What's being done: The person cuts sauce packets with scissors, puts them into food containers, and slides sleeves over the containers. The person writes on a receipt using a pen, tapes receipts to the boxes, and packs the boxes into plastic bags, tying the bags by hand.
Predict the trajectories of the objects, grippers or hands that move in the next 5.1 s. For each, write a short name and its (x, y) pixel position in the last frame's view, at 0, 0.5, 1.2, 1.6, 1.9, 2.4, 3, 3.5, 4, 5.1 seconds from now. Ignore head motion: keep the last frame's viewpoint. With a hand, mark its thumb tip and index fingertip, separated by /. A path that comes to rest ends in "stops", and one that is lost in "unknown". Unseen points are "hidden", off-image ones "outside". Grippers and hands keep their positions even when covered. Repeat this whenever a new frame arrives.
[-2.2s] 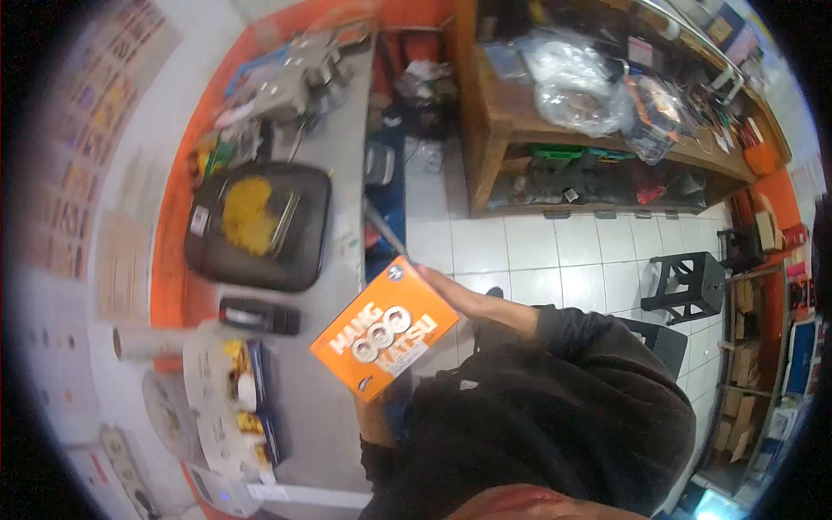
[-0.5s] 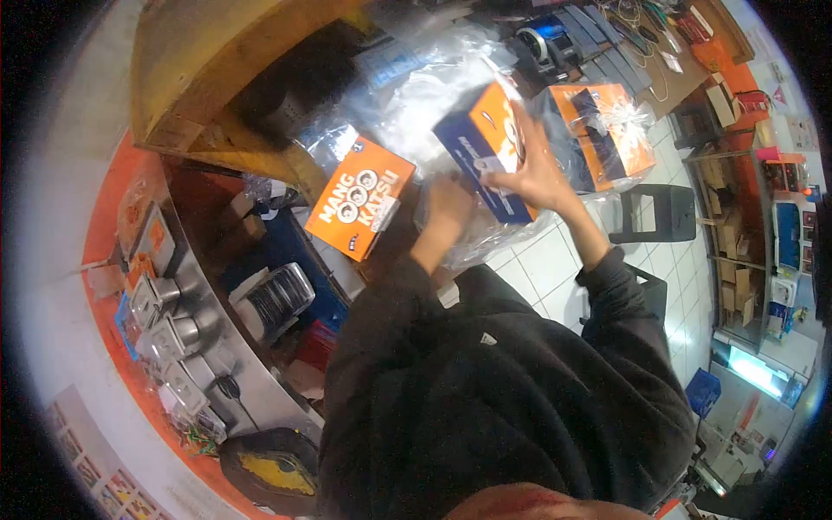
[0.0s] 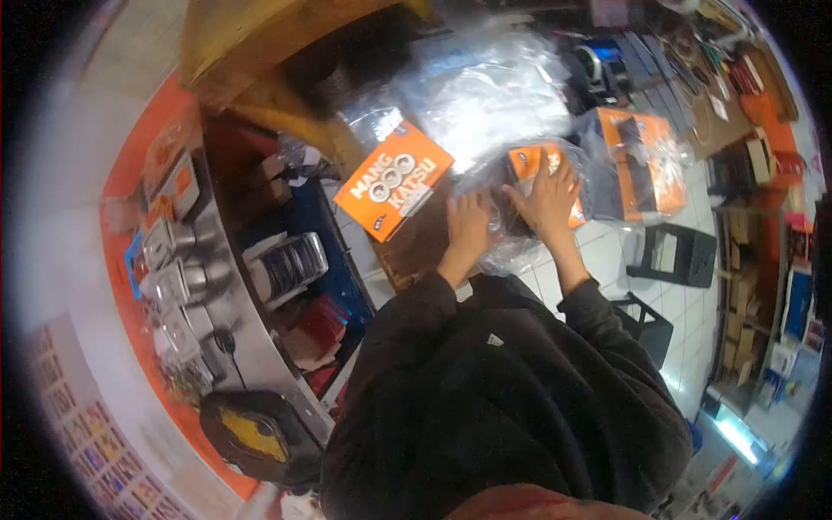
orange Mang Katsu box: (394, 181) (388, 177) (487, 200) (481, 206) (495, 219) (495, 219) hidden hidden hidden hidden
orange Mang Katsu box: hidden (392, 189) (392, 189) (392, 189) (392, 189) (363, 185) (492, 204) hidden hidden hidden
clear plastic bag: (514, 221) (507, 232) (502, 214) (492, 222) (495, 229) (505, 221) (519, 226) hidden hidden hidden
left hand: (500, 233)/(486, 189) (468, 224)/(450, 213) (470, 241)/(455, 228) (478, 266)/(475, 260) (477, 258)/(468, 245) (482, 240)/(472, 228) (508, 264)/(470, 234) (410, 448)/(399, 435) (376, 515)/(374, 513) outside
right hand: (509, 186)/(542, 142) (427, 209)/(384, 134) (480, 219)/(510, 178) (483, 222)/(507, 188) (454, 189)/(436, 155) (385, 228)/(352, 135) (524, 182)/(558, 131) (358, 419)/(341, 408) (353, 497)/(347, 497) outside

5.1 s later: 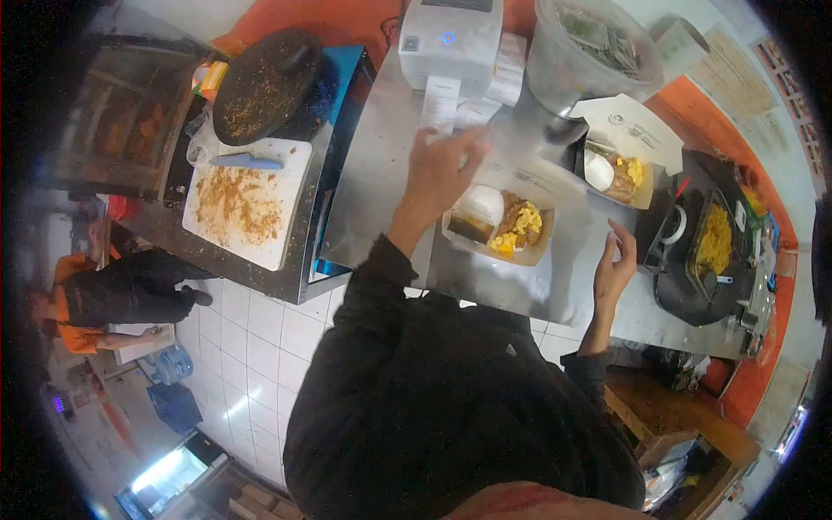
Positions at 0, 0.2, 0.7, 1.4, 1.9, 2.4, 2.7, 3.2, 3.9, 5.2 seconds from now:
orange Mang Katsu meal box: (501, 218) (502, 229) (492, 236) (520, 230) (518, 233) (521, 228) (519, 228) (515, 222) stops
short paper receipt: hidden hidden hidden (392, 197) (392, 197) (392, 197) (392, 197) (410, 183) (632, 277) (633, 275)
red pen: (681, 188) (681, 188) (681, 188) (681, 188) (681, 188) (681, 188) (681, 188) (681, 188) (681, 188) (629, 306)
left hand: (482, 145)/(468, 108) (477, 221)/(473, 186) (465, 232)/(436, 205) (484, 201)/(485, 206) (494, 263)/(519, 209) (486, 253)/(516, 207) (486, 237)/(494, 189) (391, 184)/(382, 177) (620, 280)/(620, 274) (612, 293)/(624, 267)
right hand: (611, 235)/(612, 223) (583, 242)/(579, 231) (540, 243)/(554, 225) (575, 222)/(565, 233) (537, 268)/(552, 218) (549, 260)/(539, 230) (540, 265)/(533, 237) (666, 249)/(679, 242) (645, 262)/(669, 259) (618, 294)/(622, 295)

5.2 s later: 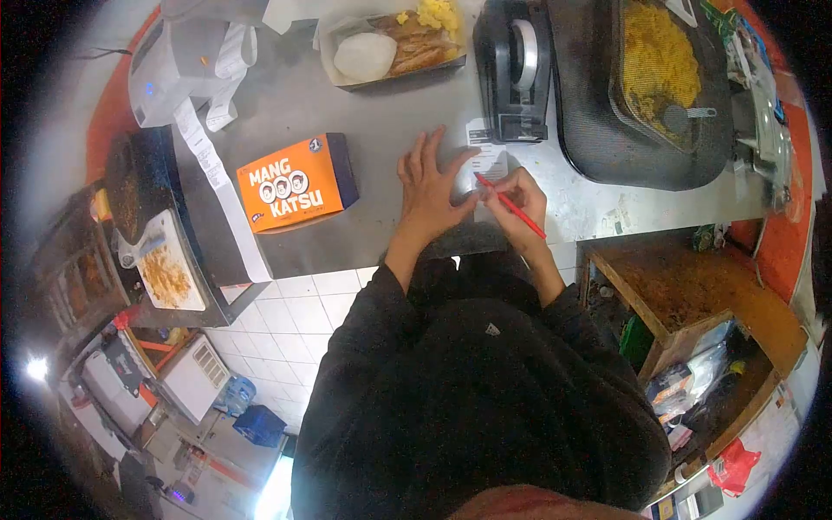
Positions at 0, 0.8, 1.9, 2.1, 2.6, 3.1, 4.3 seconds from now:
red pen: (511, 207) (515, 216) (522, 216) (520, 222) (536, 213) (535, 211) outside
left hand: (478, 196)/(476, 153) (476, 195)/(474, 152) (478, 208)/(476, 151) (477, 208)/(476, 152) (478, 209)/(476, 153) (479, 208)/(477, 153) (312, 72)/(319, 74)
right hand: (488, 193)/(498, 192) (499, 194)/(509, 199) (498, 205)/(509, 206) (499, 212)/(510, 212) (510, 196)/(519, 197) (507, 198)/(518, 199) (436, 37)/(444, 4)

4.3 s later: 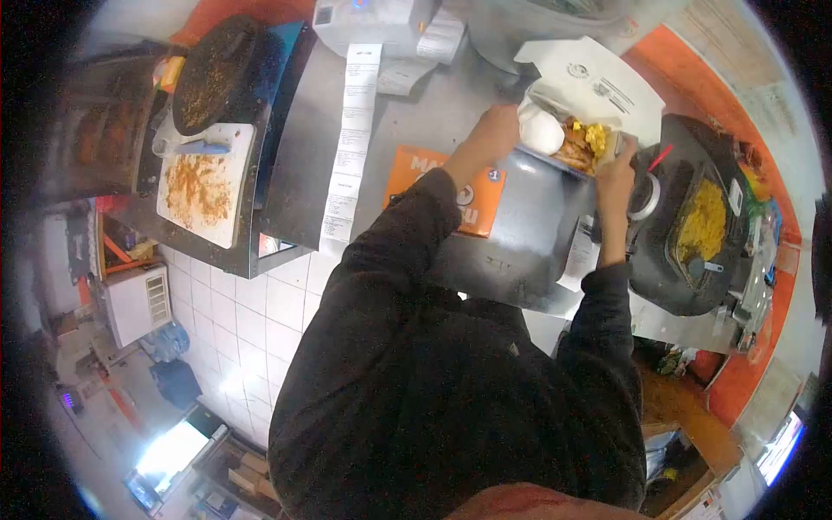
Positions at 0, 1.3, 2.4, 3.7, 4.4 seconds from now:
orange Mang Katsu meal box: (572, 133) (432, 189) (439, 191) stops
left hand: (515, 118)/(513, 121) (406, 201)/(361, 157) (340, 146)/(350, 121) (403, 196)/(383, 182) (401, 204)/(395, 195)
right hand: (610, 159)/(625, 142) (500, 194)/(526, 179) (556, 157)/(538, 174) (402, 177)/(394, 167) (399, 193)/(392, 182)

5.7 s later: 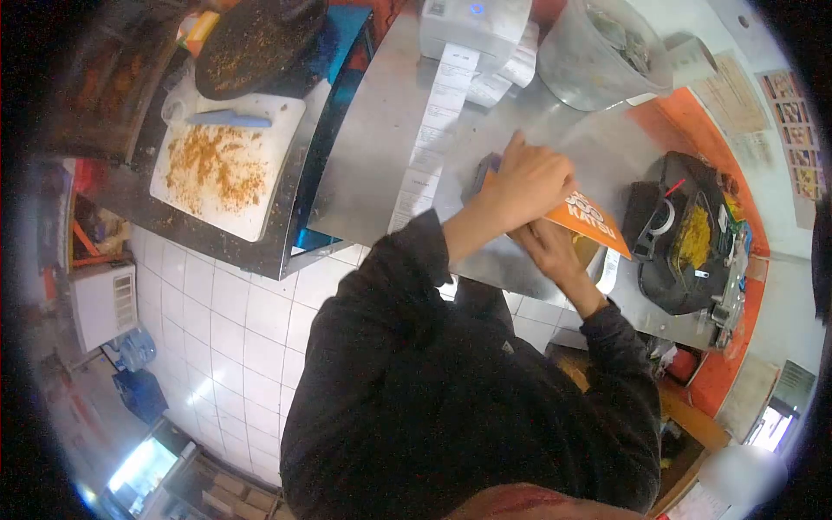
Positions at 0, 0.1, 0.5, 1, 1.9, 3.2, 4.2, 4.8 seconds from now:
orange Mang Katsu meal box: (575, 218) (559, 216) (544, 211) (554, 207) (549, 211) (548, 202) stops
long strip of printed labels: (432, 136) (432, 136) (432, 136) (432, 136) (432, 136) (428, 156) (434, 158) (449, 142)
white printed label: hidden hidden hidden hidden hidden (407, 248) (418, 270) (519, 263)
left hand: (567, 190)/(557, 187) (555, 207)/(548, 193) (522, 198)/(506, 165) (526, 168)/(519, 189) (524, 228)/(546, 174) (400, 259)/(412, 219) (419, 252)/(417, 247) (507, 290)/(519, 283)
right hand: (528, 247)/(516, 221) (525, 270)/(520, 247) (590, 232)/(583, 226) (617, 197)/(600, 213) (574, 242)/(591, 194) (426, 255)/(433, 242) (429, 272)/(424, 256) (532, 280)/(534, 275)

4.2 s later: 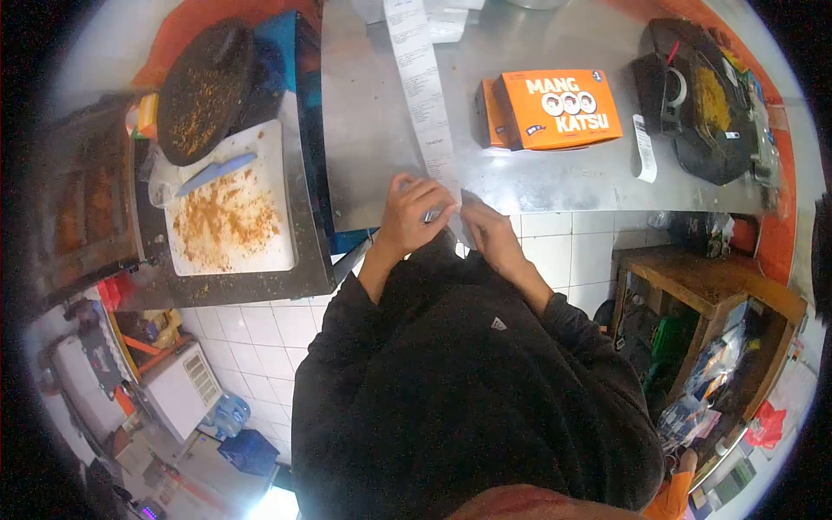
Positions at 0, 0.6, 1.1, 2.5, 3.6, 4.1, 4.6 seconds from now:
orange Mang Katsu meal box: (559, 109) (559, 109) (562, 103) (555, 108) (559, 38) stops
long strip of printed labels: (426, 110) (433, 89) (433, 89) (433, 89) (423, 93) (422, 91) (422, 86)
white printed label: (459, 226) (548, 181) (566, 145) (569, 138) (566, 55) stops
left hand: (452, 208)/(449, 204) (556, 212)/(566, 199) (557, 145)/(592, 115) (565, 128)/(577, 87) (439, 186)/(443, 167) (446, 187)/(444, 173) (450, 181)/(447, 174)
right hand: (471, 224)/(460, 210) (577, 191)/(577, 186) (582, 148)/(591, 147) (587, 141)/(591, 97) (459, 184)/(464, 167) (458, 202)/(454, 190) (469, 189)/(461, 180)

